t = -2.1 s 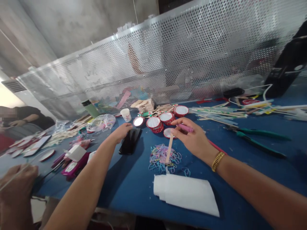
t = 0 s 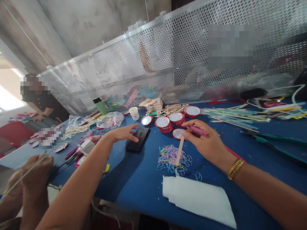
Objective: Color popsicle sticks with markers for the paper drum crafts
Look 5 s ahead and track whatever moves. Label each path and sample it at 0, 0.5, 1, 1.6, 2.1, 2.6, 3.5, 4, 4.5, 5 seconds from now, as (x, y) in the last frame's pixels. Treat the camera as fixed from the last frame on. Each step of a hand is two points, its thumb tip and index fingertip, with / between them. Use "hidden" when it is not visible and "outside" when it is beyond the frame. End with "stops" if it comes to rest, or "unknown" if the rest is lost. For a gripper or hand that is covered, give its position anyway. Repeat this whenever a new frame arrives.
wooden popsicle stick: (180, 151) (180, 152) (180, 152) (189, 153) (181, 148) (181, 147) (178, 146) (178, 142) (179, 141) (176, 139)
purple-pink marker: (197, 131) (197, 132) (199, 132) (200, 130) (205, 123) (209, 118) (203, 129) (226, 108) (232, 108) (216, 129)
left hand: (137, 141)/(140, 126) (129, 116)/(128, 114) (165, 141)/(167, 139) (195, 144)/(195, 153) (186, 139)/(186, 147) (186, 142)/(186, 146) (184, 141)/(184, 148) (184, 139)/(183, 145) (184, 139)/(185, 144) (181, 137)/(182, 143)
right hand: (181, 131)/(183, 127) (180, 131)/(182, 128) (179, 132)/(182, 127) (183, 129)/(184, 125) (195, 117)/(191, 121) (196, 118)/(198, 123) (193, 123)/(196, 130) (214, 105)/(212, 104) (230, 112)/(227, 108) (216, 131)/(220, 131)

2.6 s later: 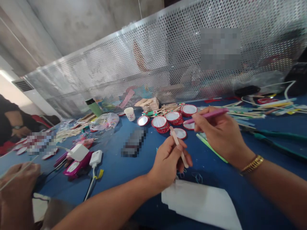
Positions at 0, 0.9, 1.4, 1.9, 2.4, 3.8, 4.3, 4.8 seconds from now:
wooden popsicle stick: (179, 148) (176, 147) (176, 143) (176, 141) (173, 139) (155, 129) (163, 132) (161, 130)
purple-pink marker: (206, 116) (201, 128) (223, 106) (227, 106) (212, 127) (178, 136) (176, 133) (223, 128)
left hand: (185, 142)/(184, 147) (182, 141)/(182, 148) (182, 139)/(181, 145) (182, 139)/(183, 145) (179, 137)/(180, 144) (166, 127)/(165, 132) (173, 130)/(173, 128) (168, 128)/(172, 128)
right hand: (193, 116)/(196, 122) (191, 122)/(194, 129) (213, 102)/(210, 101) (227, 110)/(224, 105) (214, 130)/(218, 130) (180, 134)/(176, 135) (176, 134)/(173, 133) (256, 104)/(248, 106)

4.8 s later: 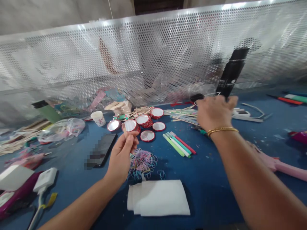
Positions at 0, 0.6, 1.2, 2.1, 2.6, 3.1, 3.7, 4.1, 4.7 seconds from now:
wooden popsicle stick: (127, 138) (129, 139) (131, 140) (132, 142) (133, 142) (132, 143) (133, 143) (142, 152) (139, 149)
purple-pink marker: (179, 132) (227, 121) stops
red marker: (184, 144) (184, 144) (184, 144) (184, 144) (182, 145) (163, 142) (153, 130) (148, 138) (142, 143)
left hand: (133, 136)/(138, 135) (136, 138)/(140, 139) (138, 140)/(143, 142) (139, 140)/(144, 143) (140, 141)/(145, 144) (140, 142)/(141, 145) (139, 141)/(147, 145) (148, 147)/(152, 155) (144, 144)/(147, 156)
right hand: (197, 112)/(194, 113) (170, 134)/(168, 136) (172, 134)/(173, 134) (179, 139)/(182, 140) (183, 142)/(182, 141) (161, 133)/(156, 132) (153, 123)/(151, 124) (145, 134)/(146, 131) (149, 138)/(146, 139)

